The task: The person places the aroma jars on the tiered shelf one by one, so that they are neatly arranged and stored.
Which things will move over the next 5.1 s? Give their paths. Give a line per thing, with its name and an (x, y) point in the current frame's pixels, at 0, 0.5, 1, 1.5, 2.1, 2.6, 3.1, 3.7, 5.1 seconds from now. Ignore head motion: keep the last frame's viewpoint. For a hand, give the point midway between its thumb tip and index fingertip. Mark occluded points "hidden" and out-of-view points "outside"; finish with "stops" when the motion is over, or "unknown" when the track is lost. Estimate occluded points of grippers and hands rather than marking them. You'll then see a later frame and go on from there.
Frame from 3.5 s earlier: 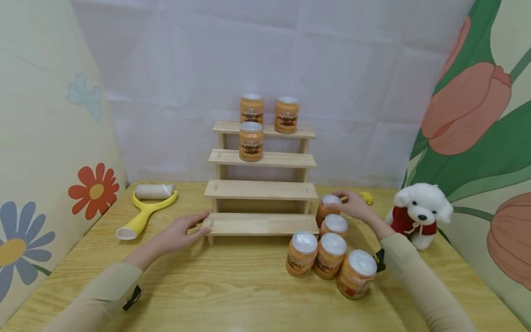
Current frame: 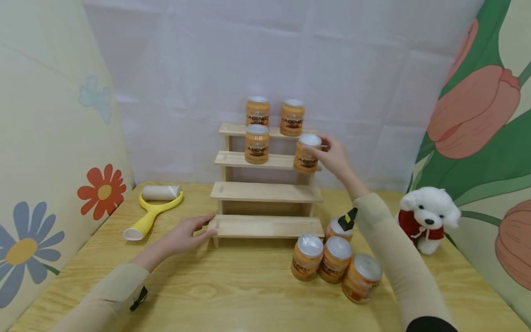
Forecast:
orange aroma jar: (307, 153) (297, 150) (295, 148) stops
orange aroma jar: (337, 231) (337, 231) (337, 231) (337, 231) (337, 231) (337, 231) (337, 231) (337, 231) (349, 231)
right hand: (292, 142) (284, 141) (279, 140) (282, 157) (280, 157) (283, 164) (296, 172) (317, 201) (328, 218)

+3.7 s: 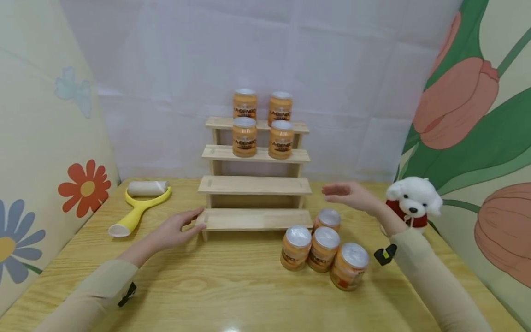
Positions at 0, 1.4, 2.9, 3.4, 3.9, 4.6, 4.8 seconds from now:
orange aroma jar: (327, 220) (335, 219) (337, 199) (321, 188) (292, 180) (251, 176) (248, 177)
right hand: (305, 192) (317, 209) (321, 188) (306, 176) (276, 169) (232, 166) (230, 167)

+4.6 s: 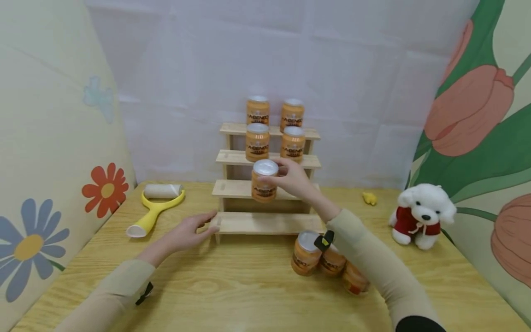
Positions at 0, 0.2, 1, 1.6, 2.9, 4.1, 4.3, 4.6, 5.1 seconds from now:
orange aroma jar: (265, 181) (261, 181) (255, 176) stops
orange aroma jar: (355, 280) (355, 280) (355, 280) (355, 280) (355, 280) (355, 280) (364, 277) (367, 275) (367, 258)
right hand: (246, 170) (243, 171) (239, 165) (236, 164) (282, 191) (337, 241) (340, 251) (344, 254) (344, 237)

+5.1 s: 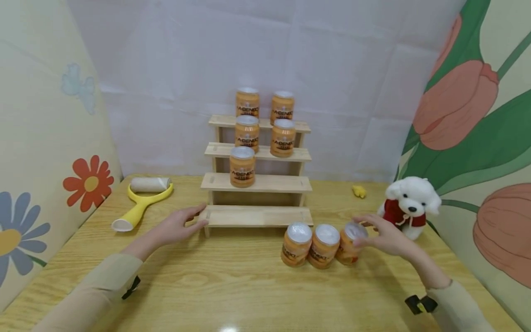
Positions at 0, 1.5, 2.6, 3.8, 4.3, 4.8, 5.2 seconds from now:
orange aroma jar: (351, 243) (346, 232) (346, 212) (304, 173) (287, 172) (284, 172) (283, 170)
right hand: (333, 228) (327, 221) (333, 199) (291, 160) (270, 161) stops

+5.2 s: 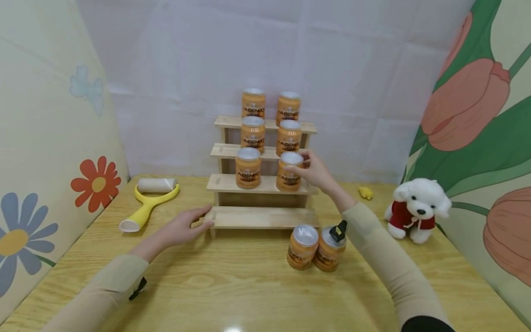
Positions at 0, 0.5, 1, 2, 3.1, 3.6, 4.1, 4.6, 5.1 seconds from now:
orange aroma jar: (329, 249) (329, 249) (329, 249) (329, 249) (333, 247) (332, 246) (336, 254) (348, 231) (331, 206)
right hand: (274, 161) (273, 160) (276, 161) (301, 210) (315, 231) (313, 234) (317, 238) (328, 216) (314, 193)

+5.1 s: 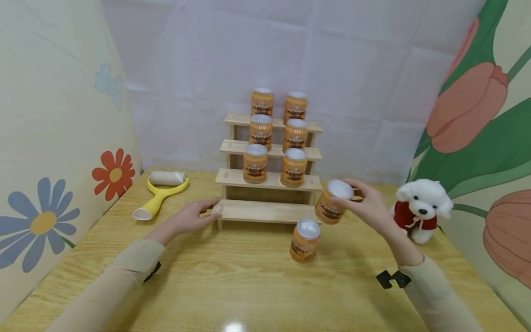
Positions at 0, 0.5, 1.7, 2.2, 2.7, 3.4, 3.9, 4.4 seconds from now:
orange aroma jar: (334, 202) (310, 197) (294, 201) stops
orange aroma jar: (304, 240) (304, 240) (304, 240) (304, 240) (304, 240) (302, 241) (301, 243) (286, 245)
right hand: (318, 189) (293, 185) (278, 189) (286, 190) (289, 215) (284, 226) (280, 231) (265, 231)

